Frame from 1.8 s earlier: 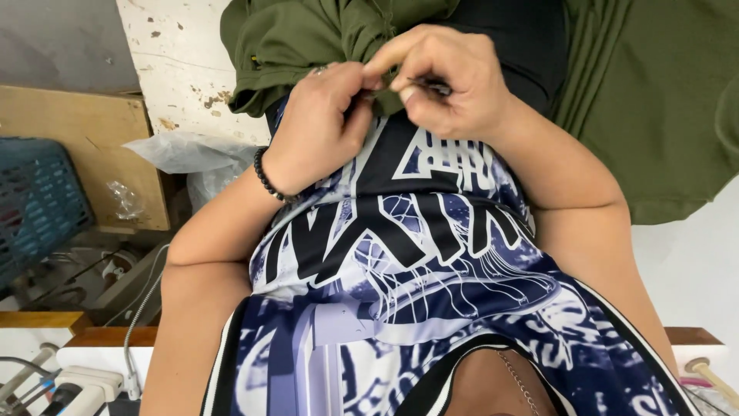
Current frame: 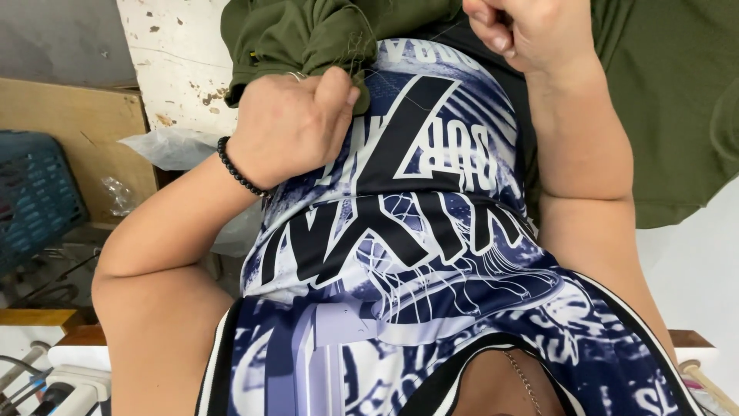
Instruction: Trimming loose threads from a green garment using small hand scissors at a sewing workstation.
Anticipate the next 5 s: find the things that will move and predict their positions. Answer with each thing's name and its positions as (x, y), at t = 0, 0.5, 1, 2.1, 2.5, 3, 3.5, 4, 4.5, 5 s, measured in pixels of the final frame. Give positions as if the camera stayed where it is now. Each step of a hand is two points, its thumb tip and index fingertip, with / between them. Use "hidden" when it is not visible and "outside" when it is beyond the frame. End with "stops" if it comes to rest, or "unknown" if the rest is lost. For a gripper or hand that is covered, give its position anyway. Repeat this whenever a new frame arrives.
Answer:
olive green garment: (323, 39) (326, 38) (326, 24) (321, 32) (323, 35) (324, 38) (324, 38) (330, 35) (329, 40) (332, 35)
small black thread snips: (503, 17) (486, 22) (465, 28) (450, 40) (428, 102) (424, 102) (426, 100) (451, 51) (433, 96) (471, 44)
left hand: (352, 91)/(332, 100) (345, 82)/(323, 95) (359, 77)/(345, 77) (385, 92)/(380, 75) (374, 88)/(368, 82) (375, 90)/(374, 84) (378, 93)/(376, 90) (397, 101)/(388, 96) (405, 112)/(386, 102) (361, 88)/(360, 59)

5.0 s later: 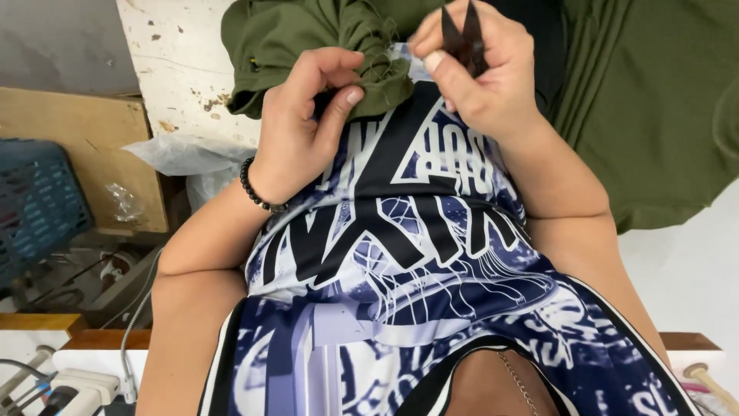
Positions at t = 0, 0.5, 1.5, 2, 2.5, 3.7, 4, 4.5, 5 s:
small black thread snips: (464, 44) (431, 55) (420, 101) (415, 84) (440, 89) (429, 47) (409, 56) (420, 32) (419, 28)
left hand: (356, 89)/(354, 60) (370, 93)/(367, 88) (373, 93)/(369, 87) (378, 93)/(372, 89) (393, 103)/(380, 98) (368, 87)/(377, 79) (346, 76)/(352, 84) (360, 85)/(345, 105) (345, 98)/(362, 82)
right hand: (429, 48)/(422, 48) (396, 70)/(393, 57) (401, 100)/(389, 77) (406, 81)/(409, 92) (416, 94)/(416, 72) (405, 74)/(408, 79) (380, 68)/(388, 67) (397, 57)/(398, 64) (400, 55)/(395, 55)

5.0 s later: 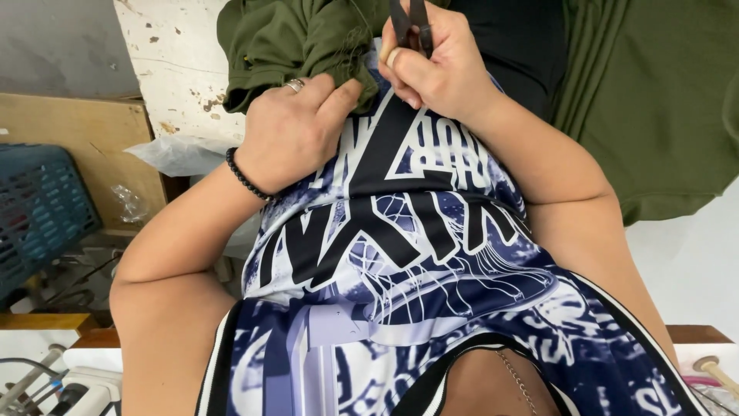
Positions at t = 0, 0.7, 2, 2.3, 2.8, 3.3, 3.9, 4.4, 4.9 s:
olive green garment: (316, 42) (321, 27) (303, 11) (305, 4) (305, 8) (298, 10) (302, 12) stops
small black thread snips: (412, 25) (402, 69) (448, 21) (433, 28) (428, 28) (429, 9) (393, 71) (388, 62) (422, 41)
left hand: (339, 99)/(356, 82) (336, 99)/(316, 61) (325, 56)/(312, 71) (359, 57)/(347, 47) (348, 46)/(344, 46) (346, 50)/(346, 55) (352, 54)/(349, 60) (356, 62)/(354, 64) (351, 64)/(351, 67)
right hand: (394, 53)/(389, 54) (359, 104)/(370, 89) (377, 23)/(431, 32) (372, 38)/(407, 37) (362, 39)/(411, 40) (388, 8)/outside (386, 73)/(369, 42) (382, 70)/(377, 50) (370, 76)/(377, 12)

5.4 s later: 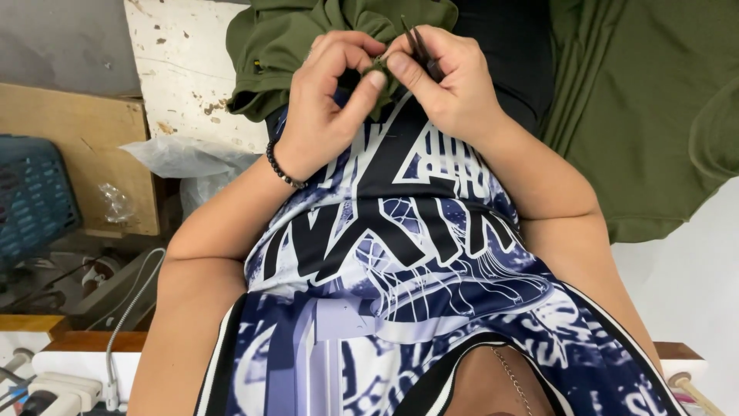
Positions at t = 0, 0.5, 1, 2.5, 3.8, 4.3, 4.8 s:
small black thread snips: (423, 54) (427, 51) (411, 89) (425, 53) (423, 73) stops
right hand: (390, 56)/(393, 68) (429, 64)/(407, 29) (405, 89)/(394, 63) (397, 57)/(399, 62) (401, 77)/(391, 72) stops

